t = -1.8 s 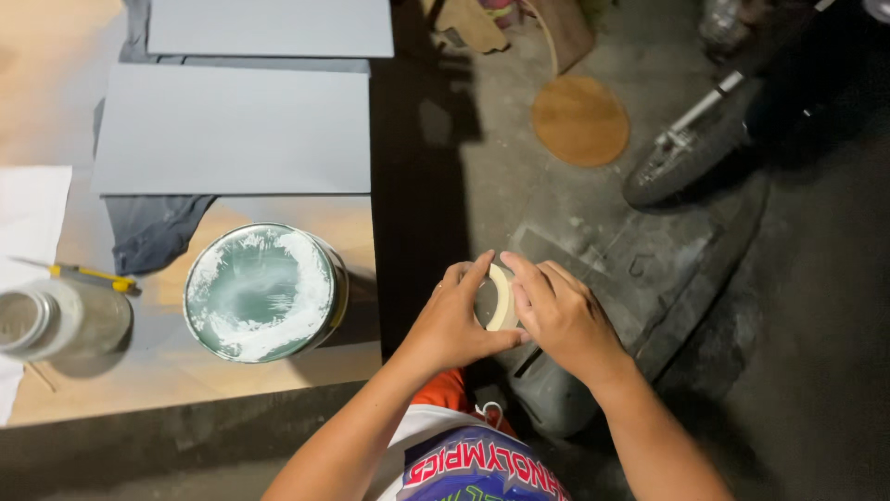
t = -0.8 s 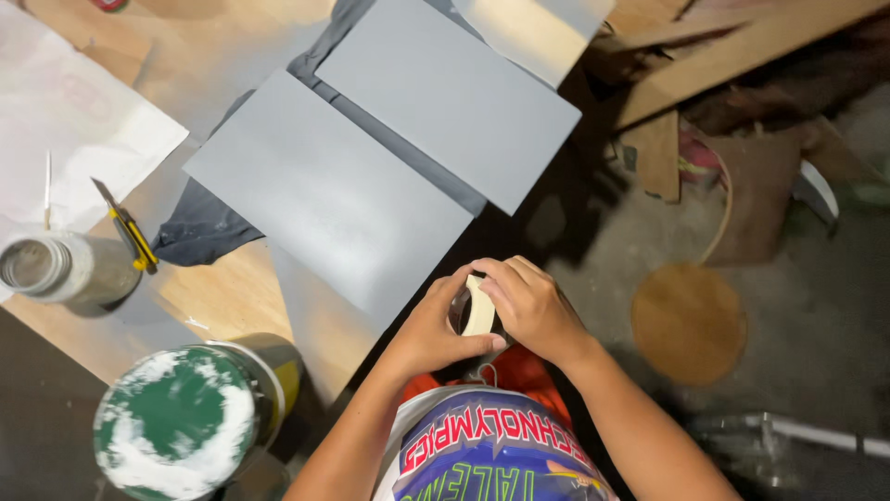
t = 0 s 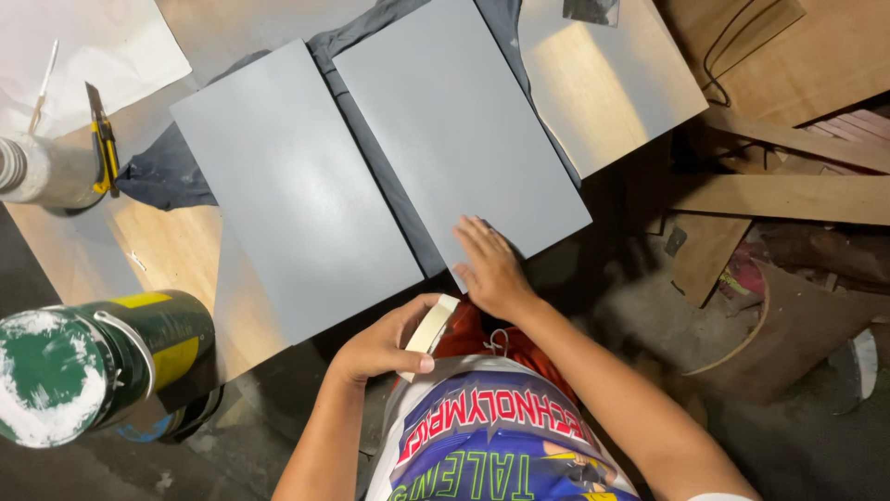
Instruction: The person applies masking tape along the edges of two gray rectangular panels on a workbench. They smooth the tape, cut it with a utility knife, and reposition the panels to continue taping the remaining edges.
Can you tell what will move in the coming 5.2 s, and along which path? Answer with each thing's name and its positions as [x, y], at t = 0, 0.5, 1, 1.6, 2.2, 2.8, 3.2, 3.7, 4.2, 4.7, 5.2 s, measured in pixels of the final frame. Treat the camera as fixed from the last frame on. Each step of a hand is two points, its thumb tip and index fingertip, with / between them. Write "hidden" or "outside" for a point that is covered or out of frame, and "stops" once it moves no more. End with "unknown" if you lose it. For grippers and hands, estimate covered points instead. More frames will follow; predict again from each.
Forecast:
roll of masking tape: [428, 334] [425, 264] [456, 269] [447, 258] [438, 254] [458, 237] [470, 219] [435, 227] [443, 232] [440, 232] [438, 246]
left hand: [436, 374]/[459, 307] [427, 290]/[453, 244] [471, 298]/[484, 246] [464, 282]/[479, 239] [451, 284]/[471, 245] [470, 270]/[474, 212] [474, 205]/[472, 191] [426, 192]/[443, 193] [434, 202]/[452, 200] [438, 200]/[455, 203] [440, 216]/[455, 214]
right hand: [456, 263]/[453, 232] [639, 196]/[677, 189] [580, 176]/[624, 150] [555, 182]/[600, 150] [580, 210]/[605, 185] [531, 225]/[526, 223] [472, 253]/[479, 224] [622, 187]/[615, 182] [482, 283]/[485, 254] [680, 280]/[700, 271] [571, 207]/[594, 209]

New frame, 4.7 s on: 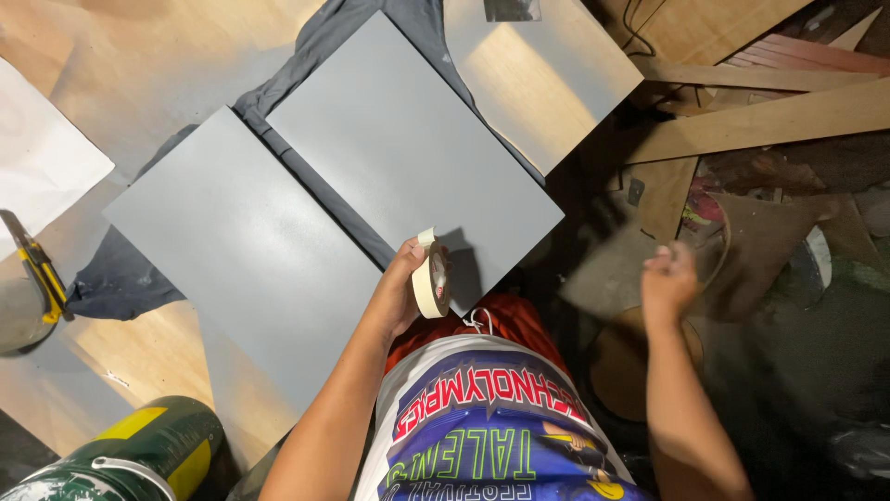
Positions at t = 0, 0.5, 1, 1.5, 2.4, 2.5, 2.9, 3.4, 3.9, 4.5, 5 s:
roll of masking tape: [431, 278] [431, 290] [422, 298] [479, 291] [492, 250] [487, 254] [469, 277] [437, 317] [404, 360] [347, 406] [340, 419]
gray rectangular panel: [414, 161] [416, 169] [406, 173] [407, 165] [428, 138] [424, 141] [406, 159] [378, 186] [355, 210] [320, 255] [312, 264]
dark gray cloth: [282, 146] [282, 146] [282, 146] [282, 146] [282, 146] [401, 93] [385, 121] [372, 148] [366, 154] stops
left hand: [421, 250]/[436, 243] [427, 263]/[438, 252] [407, 276]/[426, 261] [500, 288]/[509, 232] [548, 242]/[519, 224] [542, 246]/[513, 228] [515, 277]/[492, 244] [487, 314]/[465, 274] [454, 352]/[433, 305] [371, 398]/[376, 346] [363, 404]/[368, 358]
right hand: [658, 252]/[674, 239] [542, 207]/[562, 202] [552, 225]/[562, 225] [541, 237]/[543, 219] [528, 222]/[521, 199] [515, 228]/[504, 200] [508, 208]/[503, 210] [507, 190]/[507, 184] [408, 239]/[362, 217] [361, 226]/[348, 217] [332, 235]/[324, 231]

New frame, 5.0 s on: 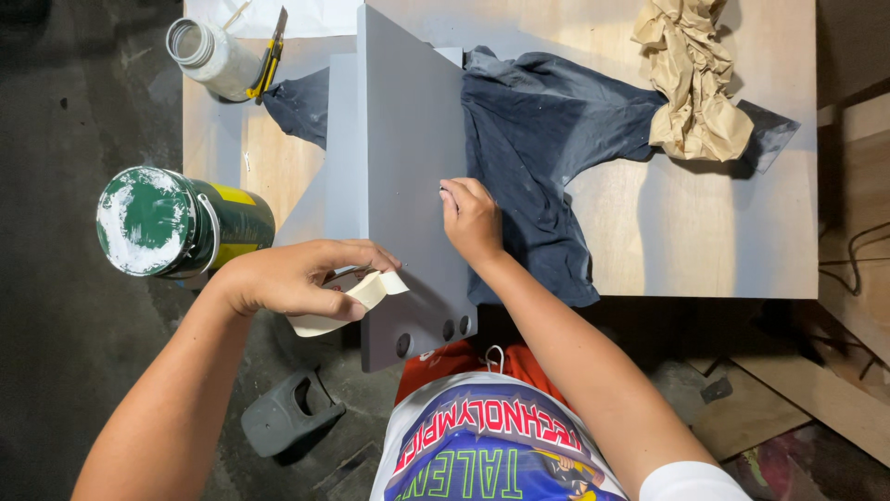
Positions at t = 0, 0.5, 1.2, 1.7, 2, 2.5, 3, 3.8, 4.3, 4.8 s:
roll of masking tape: [338, 302] [342, 303] [351, 302] [371, 310] [358, 319] [344, 322] [334, 315] [327, 315] [327, 319] [334, 326]
gray rectangular panel: [414, 195] [417, 195] [425, 198] [441, 203] [424, 218] [409, 225] [394, 218] [398, 215] [396, 219] [389, 207]
left hand: [359, 307]/[389, 285] [365, 307]/[393, 286] [364, 303]/[396, 273] [382, 315]/[409, 266] [371, 322]/[402, 276] [346, 340]/[394, 297] [334, 334]/[385, 294] [325, 332]/[367, 292] [329, 336]/[371, 292] [342, 346]/[384, 293]
right hand: [445, 191]/[442, 185] [464, 210]/[466, 210] [395, 339]/[391, 271] [407, 265]/[401, 202] [434, 222]/[442, 189] [456, 277]/[460, 242] [488, 277]/[476, 241] [439, 243]/[442, 206] [465, 164]/[474, 142] [498, 106]/[510, 80]

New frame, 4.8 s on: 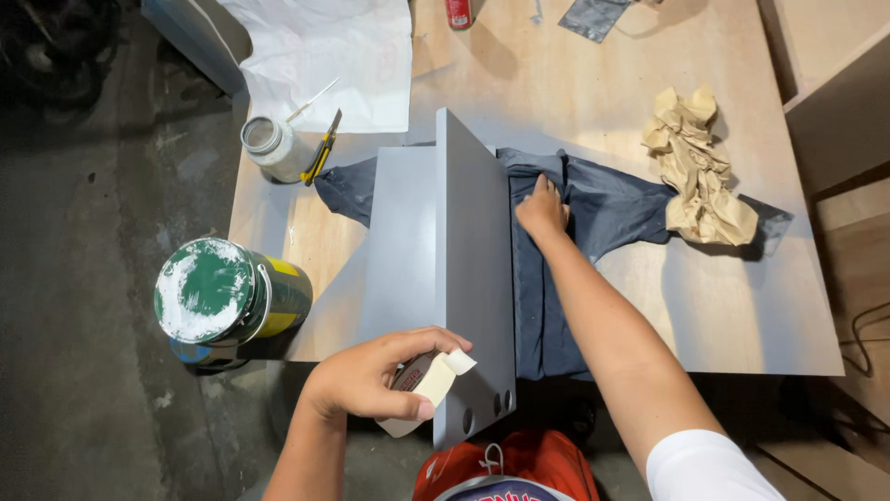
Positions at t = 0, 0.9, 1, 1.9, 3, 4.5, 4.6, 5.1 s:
roll of masking tape: [419, 391] [434, 395] [433, 388] [443, 392] [433, 398] [445, 387] [445, 389] [483, 369]
gray rectangular panel: [473, 278] [480, 276] [479, 267] [498, 278] [489, 277] [540, 274] [553, 274] [633, 272]
dark gray cloth: [549, 244] [560, 231] [560, 231] [570, 244] [574, 247] [577, 334] stops
left hand: [431, 411]/[462, 360] [442, 410]/[476, 360] [447, 411]/[480, 360] [453, 422]/[486, 372] [445, 422]/[474, 372] [447, 394]/[488, 361] [447, 393]/[488, 361] [481, 361]/[512, 326]
right hand: [529, 195]/[538, 174] [502, 182]/[499, 158] [507, 194]/[505, 179] [622, 228]/[639, 215] [607, 336]/[632, 314] [550, 302]/[565, 252] [567, 299]/[582, 248] [683, 309]/[667, 249]

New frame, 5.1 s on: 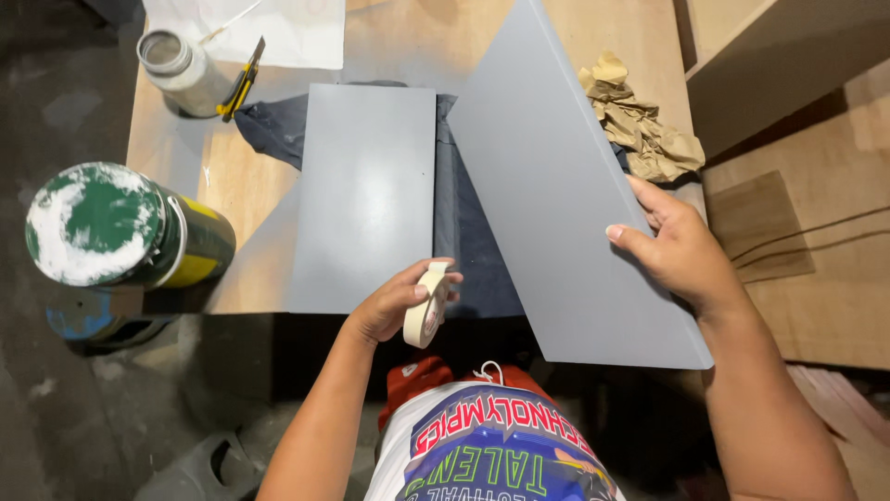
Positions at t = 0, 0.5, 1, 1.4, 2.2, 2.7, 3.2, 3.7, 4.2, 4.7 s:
roll of masking tape: [427, 306] [529, 312] [551, 291] [480, 298] [466, 433] [505, 469] [491, 471] [498, 470] [499, 461] [507, 469]
gray rectangular panel: [567, 202] [573, 179] [573, 191] [598, 194] [530, 296] [522, 311] [540, 300] [544, 304] [552, 269] [563, 272]
left hand: [426, 294]/[454, 266] [524, 302]/[534, 264] [554, 291]/[553, 229] [460, 249]/[503, 247] [433, 423]/[405, 376] [482, 455]/[456, 398] [467, 456]/[438, 394] [475, 464]/[442, 397] [470, 456]/[439, 394] [478, 469]/[451, 401]
right hand: [609, 232]/[597, 181] [584, 205]/[583, 150] [585, 219]/[580, 164] [667, 226]/[640, 179] [595, 227]/[552, 236] [572, 220]/[538, 222] [491, 411]/[467, 358] [570, 194]/[545, 179] [516, 336]/[503, 293] [531, 351]/[495, 319]

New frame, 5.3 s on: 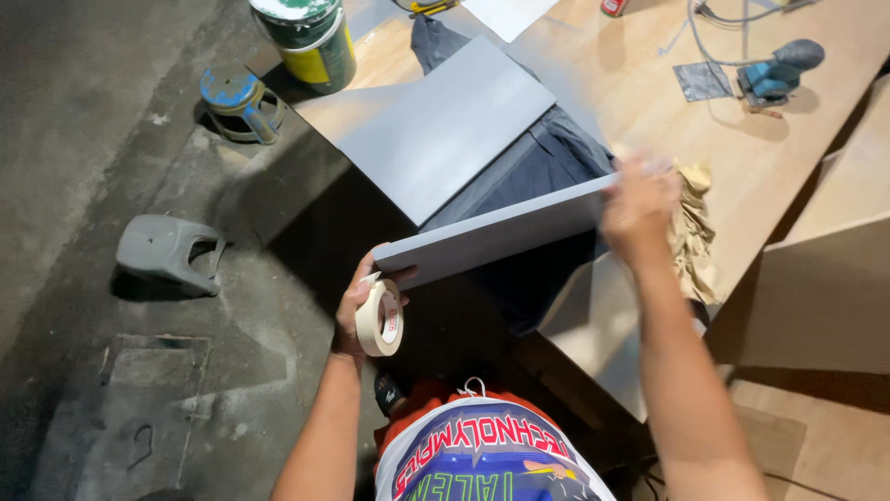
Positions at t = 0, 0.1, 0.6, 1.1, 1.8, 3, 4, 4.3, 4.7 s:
roll of masking tape: [380, 317] [381, 315] [376, 318] [363, 314] [644, 255] [710, 254] [694, 173] [656, 162] [640, 171]
gray rectangular panel: [521, 231] [514, 225] [513, 214] [496, 212] [529, 235] [540, 288] [534, 248] [510, 248] [502, 249]
left hand: [362, 285]/[383, 243] [364, 285]/[383, 243] [374, 282]/[378, 243] [347, 272]/[376, 236] [422, 294]/[409, 274] [417, 401]/[389, 353] [435, 327]/[435, 321] [425, 341]/[425, 341] [437, 352]/[431, 339]
right hand: [606, 187]/[623, 158] [512, 226]/[534, 183] [373, 305]/[361, 290] [355, 363]/[364, 343] [619, 246]/[637, 238] [686, 238]/[703, 244] [667, 169]/[683, 179] [631, 166]/[643, 170] [615, 177]/[628, 177]

